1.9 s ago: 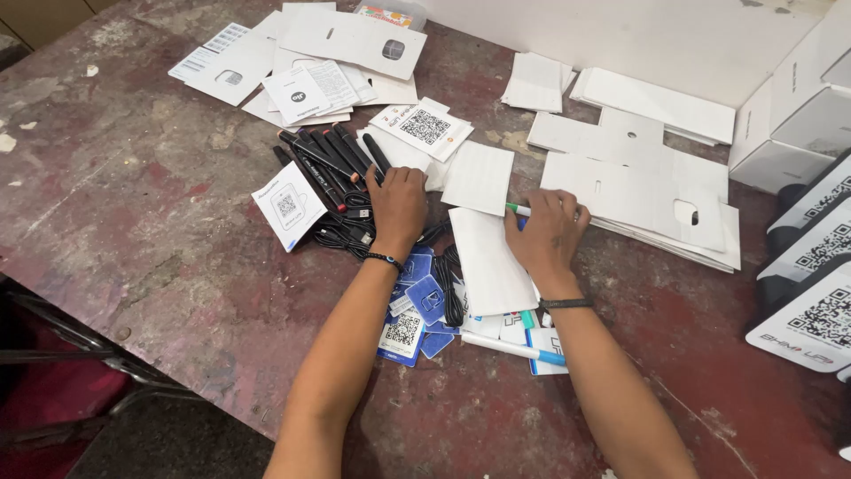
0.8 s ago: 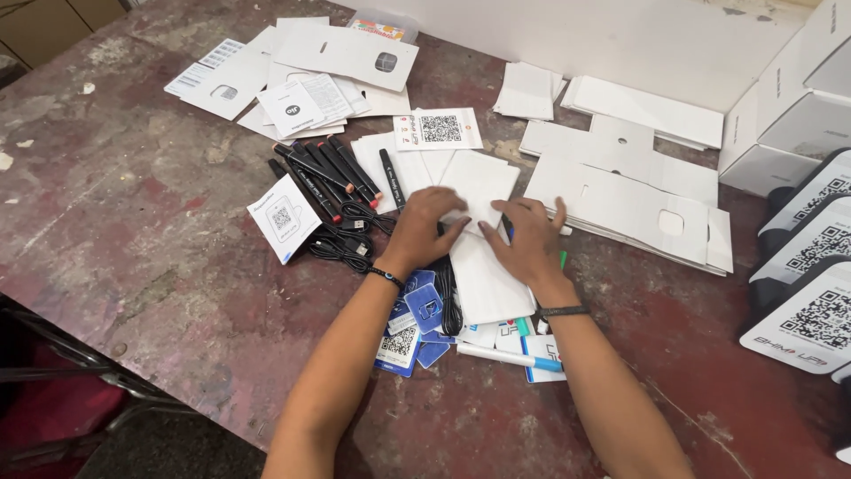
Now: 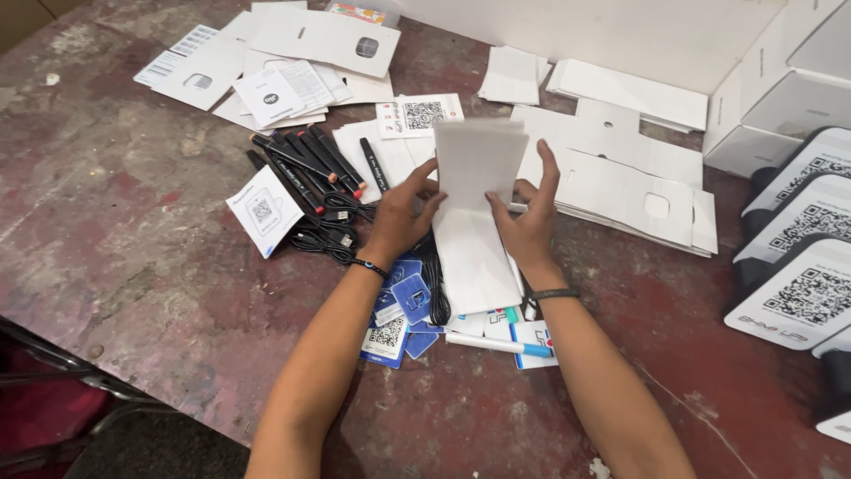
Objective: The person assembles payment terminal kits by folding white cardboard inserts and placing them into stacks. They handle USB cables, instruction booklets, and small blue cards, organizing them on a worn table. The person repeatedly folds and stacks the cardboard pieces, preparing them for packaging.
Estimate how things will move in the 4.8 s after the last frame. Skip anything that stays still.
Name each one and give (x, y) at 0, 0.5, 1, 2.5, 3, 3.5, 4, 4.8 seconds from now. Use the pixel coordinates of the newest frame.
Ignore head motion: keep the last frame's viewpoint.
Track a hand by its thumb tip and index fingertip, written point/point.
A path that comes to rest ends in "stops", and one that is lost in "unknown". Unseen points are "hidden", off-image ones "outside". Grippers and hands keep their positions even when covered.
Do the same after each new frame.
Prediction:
stack of white paper sleeves: (479, 162) (470, 172) (470, 165) (566, 64) (515, 64) (508, 65) (509, 74) (509, 74)
left hand: (444, 198)/(440, 157) (439, 194)/(435, 184) (438, 193)/(434, 178) (473, 118)/(471, 86) (480, 114)/(471, 79) (477, 111)/(473, 70) (480, 113)/(473, 68) (440, 187)/(405, 155)
right hand: (491, 198)/(534, 154) (487, 202)/(492, 191) (491, 199)/(496, 188) (582, 90)/(589, 79) (535, 72)/(535, 70) (514, 97)/(527, 83) (513, 98)/(521, 86) (465, 216)/(479, 205)

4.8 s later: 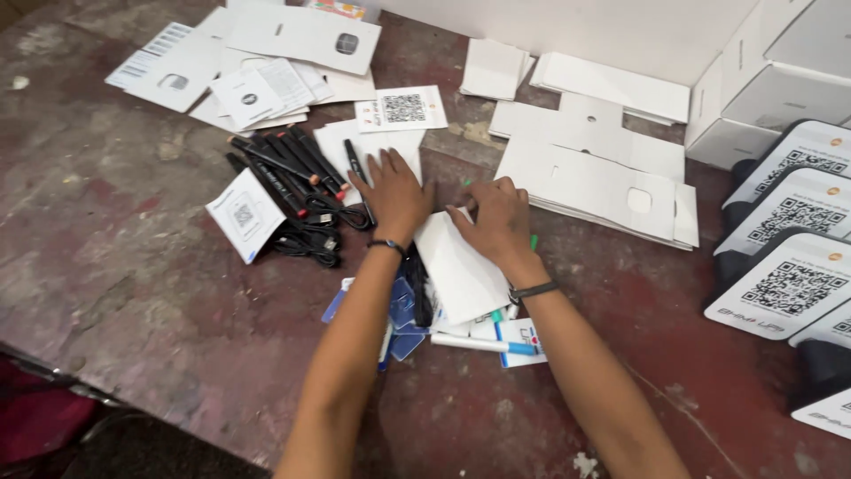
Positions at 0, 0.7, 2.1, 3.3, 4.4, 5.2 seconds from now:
stack of white paper sleeves: (461, 269) (461, 269) (450, 148) (510, 151) (479, 156) (462, 166)
black marker: (358, 173) (399, 165) (374, 194) stops
left hand: (429, 184)/(392, 153) (400, 180)/(395, 170) (438, 173)/(441, 169) (458, 200)/(458, 167) (446, 186)/(433, 163) (453, 193)/(437, 164)
right hand: (453, 214)/(467, 202) (471, 214)/(478, 219) (507, 191)/(511, 179) (506, 192)/(528, 159) (484, 209)/(486, 199) (482, 208)/(488, 200)

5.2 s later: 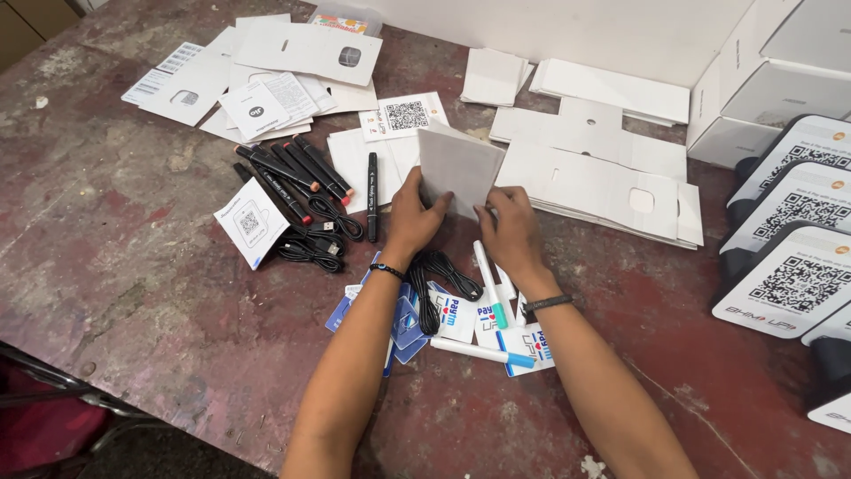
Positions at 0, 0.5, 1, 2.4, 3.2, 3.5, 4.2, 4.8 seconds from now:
stack of white paper sleeves: (459, 170) (455, 170) (427, 151) (440, 189) (444, 166) (475, 156) (476, 160) (502, 35)
left hand: (450, 195)/(434, 167) (462, 195)/(425, 151) (470, 200)/(418, 142) (451, 202)/(474, 189) (449, 185)/(475, 179) (467, 207)/(449, 156) (459, 192)/(447, 151) (480, 58)/(469, 41)
right hand: (479, 209)/(484, 202) (476, 212)/(484, 208) (475, 208)/(477, 195) (442, 230)/(450, 194) (461, 222)/(463, 204) (497, 195)/(514, 171) (503, 189)/(507, 172) (524, 56)/(530, 46)

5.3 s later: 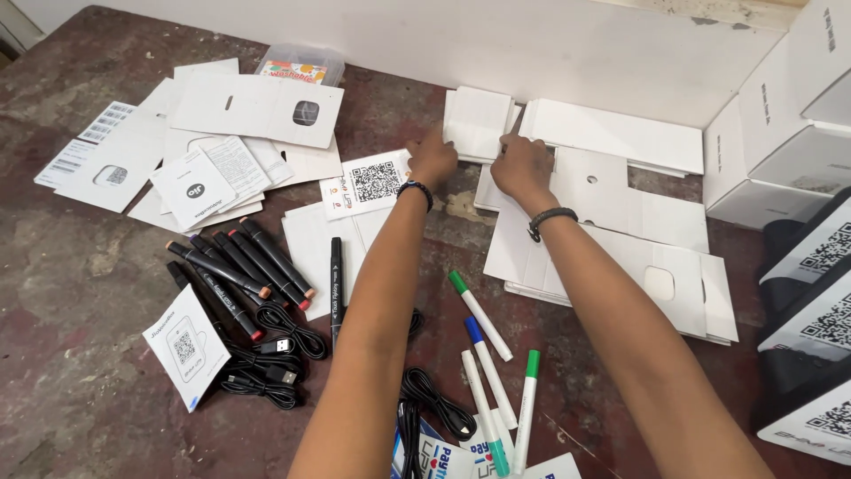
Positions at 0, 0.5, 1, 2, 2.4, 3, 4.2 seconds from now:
stack of white paper sleeves: (477, 124) (480, 125) (484, 140) stops
bunch of white QR code cards: (371, 182) (371, 182) (371, 182) (371, 182) (384, 184) (405, 233) (448, 253)
black marker: (336, 293) (336, 293) (336, 293) (363, 280) (356, 306) (344, 352) (344, 352)
left hand: (449, 149)/(443, 125) (447, 154)/(435, 134) (461, 223)/(452, 187) (406, 315)/(394, 323) (428, 251)/(387, 213) (430, 279)/(416, 270) (411, 287)/(406, 272)
right hand: (503, 161)/(502, 145) (504, 163)/(500, 149) (502, 215)/(502, 194) (466, 374)/(461, 363) (460, 366)/(459, 351) (459, 364)/(457, 352) (469, 356)/(473, 321)

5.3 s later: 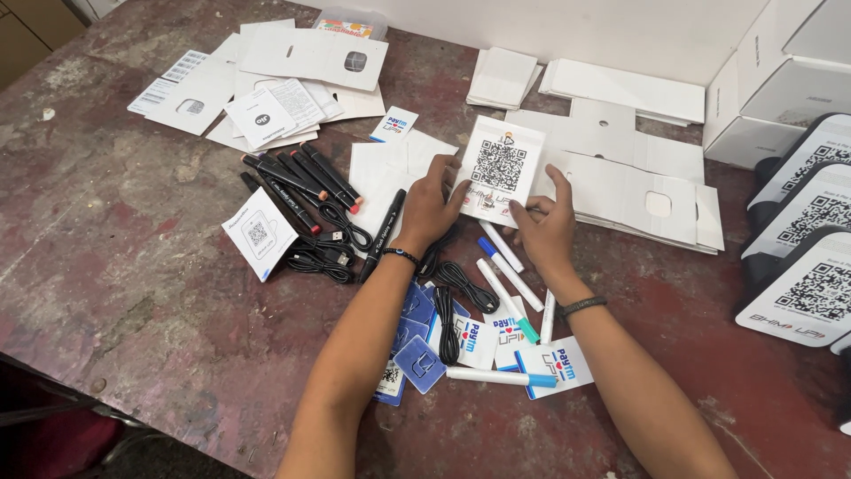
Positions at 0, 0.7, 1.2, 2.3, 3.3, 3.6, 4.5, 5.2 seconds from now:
stack of white paper sleeves: (392, 173) (392, 173) (392, 173) (401, 171) (446, 200) (457, 201) (456, 194) (468, 204)
bunch of white QR code cards: (499, 169) (477, 83) (505, 65) (501, 79) stops
left hand: (468, 183)/(456, 164) (459, 102)/(443, 84) (482, 84)/(472, 77) (432, 217)/(399, 183) (435, 205)/(400, 167) (447, 222)/(416, 180) (419, 180)/(433, 180) (423, 182)/(429, 163)
right hand: (514, 206)/(545, 169) (511, 198)/(516, 182) (491, 203)/(497, 179) (476, 240)/(472, 222) (475, 241)/(472, 228) (473, 240)/(467, 224) (506, 213)/(508, 182) (505, 207)/(492, 200)

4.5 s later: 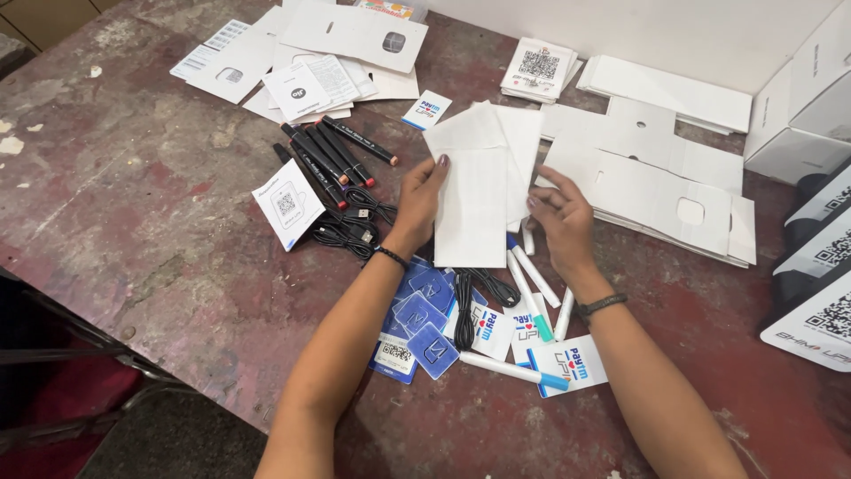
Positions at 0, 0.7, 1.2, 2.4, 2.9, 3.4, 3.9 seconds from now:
stack of white paper sleeves: (481, 180) (493, 190) (505, 207) (529, 177) (514, 168) (513, 167) (527, 118)
left hand: (444, 163)/(459, 165) (448, 165)/(457, 147) (478, 181)/(474, 160) (495, 196)/(480, 161) (504, 211)/(467, 155) (520, 215)/(465, 144) (518, 149)/(505, 127)
right hand: (529, 203)/(535, 173) (529, 197)/(517, 189) (539, 200)/(528, 180) (540, 199)/(546, 191) (524, 201)/(532, 197) (541, 198)/(542, 169) (556, 148)/(557, 134)

